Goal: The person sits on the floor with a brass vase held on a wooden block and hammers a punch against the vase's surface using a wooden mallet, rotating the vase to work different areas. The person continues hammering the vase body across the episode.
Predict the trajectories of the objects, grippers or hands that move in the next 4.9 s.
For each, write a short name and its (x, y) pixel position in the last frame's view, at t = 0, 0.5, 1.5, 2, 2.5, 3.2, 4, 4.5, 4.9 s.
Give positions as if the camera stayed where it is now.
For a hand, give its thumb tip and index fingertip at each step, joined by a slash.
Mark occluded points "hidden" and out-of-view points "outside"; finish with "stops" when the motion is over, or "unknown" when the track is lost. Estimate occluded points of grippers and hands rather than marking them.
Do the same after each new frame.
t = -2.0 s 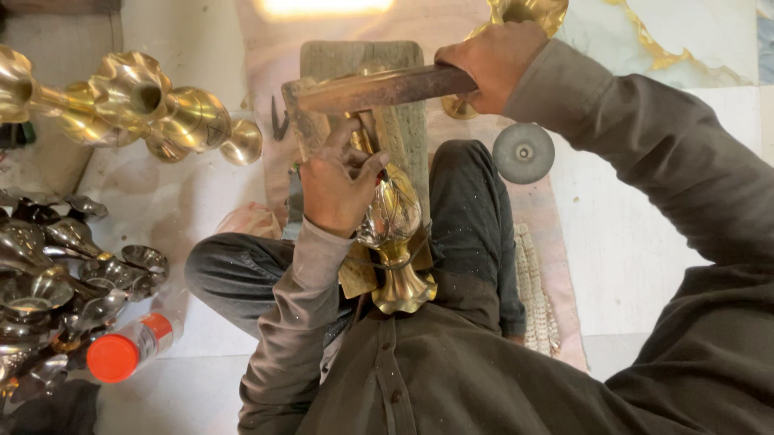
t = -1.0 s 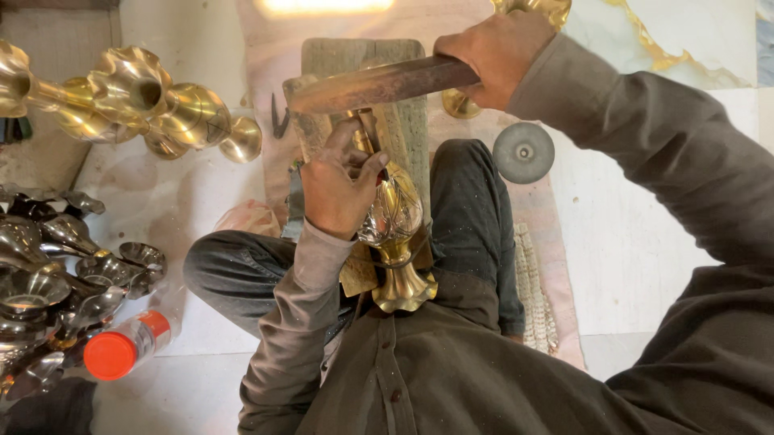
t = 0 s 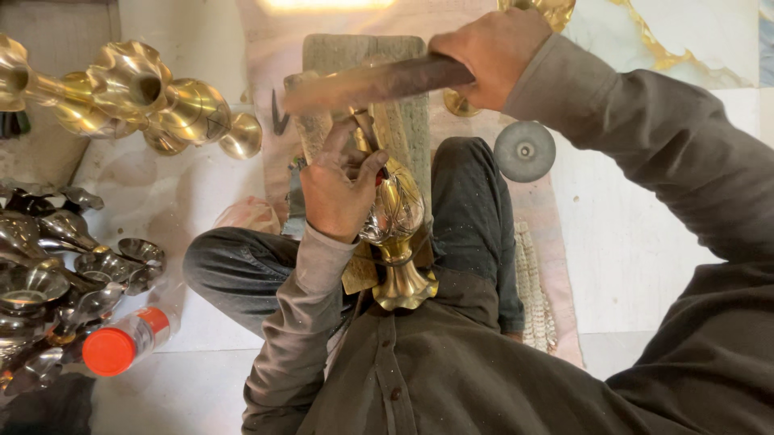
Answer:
wooden mallet stick: (403, 79) (398, 79) (396, 85) (395, 79) (390, 85) (389, 51) (404, 26) (426, 137) (414, 75)
small metal punch: (364, 138) (364, 139) (363, 146) (360, 143) (360, 144) (361, 145) (358, 162) (356, 157) (355, 154)
left hand: (384, 153)/(364, 124) (383, 155)/(359, 119) (384, 156)/(357, 126) (381, 159)/(355, 129) (382, 158)/(353, 131) (379, 160)/(349, 125) (377, 162)/(351, 138) (377, 173)/(351, 149) (373, 168)/(343, 138)
right hand: (459, 85)/(449, 62) (449, 84)/(437, 63) (448, 83)/(426, 57) (449, 85)/(430, 55) (449, 85)/(425, 58) (429, 86)/(421, 54) (416, 73)/(420, 14) (466, 151)/(436, 107) (471, 95)/(435, 45)

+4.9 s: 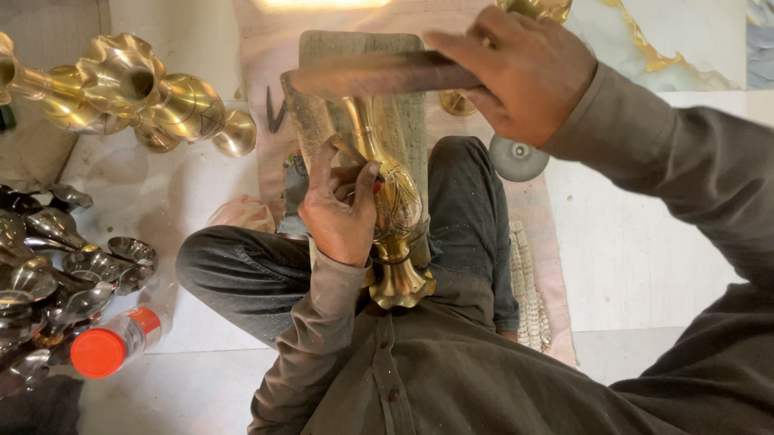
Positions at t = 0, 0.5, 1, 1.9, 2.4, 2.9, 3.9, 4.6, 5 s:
wooden mallet stick: (411, 73) (386, 67) (379, 50) (400, 93) (402, 88) (399, 94) (402, 96) (409, 93) (382, 75)
right hand: (467, 93)/(432, 43) (438, 79)/(372, 38) (450, 78)/(394, 14) (453, 85)/(383, 64) (451, 81)/(389, 67) (448, 84)/(395, 64) (448, 101)/(402, 71) (450, 92)/(403, 70) (448, 94)/(398, 62)

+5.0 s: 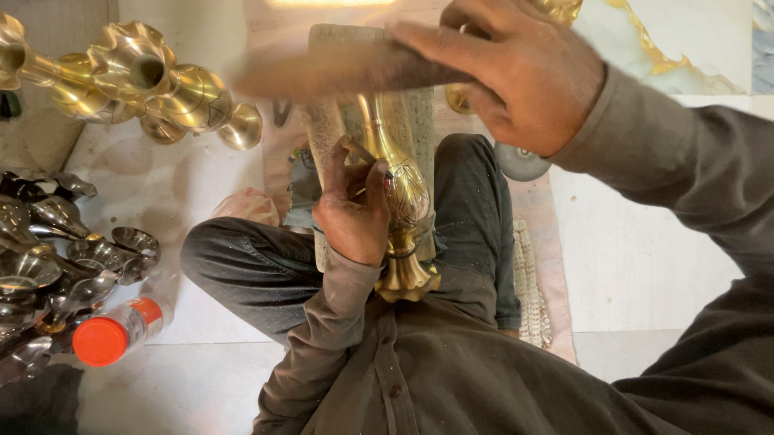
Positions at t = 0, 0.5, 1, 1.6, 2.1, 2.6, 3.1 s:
wooden mallet stick: (393, 68) (422, 90) (420, 87) (396, 72) (379, 58) (415, 90) (416, 93)
right hand: (458, 88)/(410, 55) (465, 79)/(410, 51) (461, 74)/(409, 59) (452, 73)/(401, 53) (455, 88)/(404, 55) (459, 84)/(405, 54) (455, 85)/(403, 70)

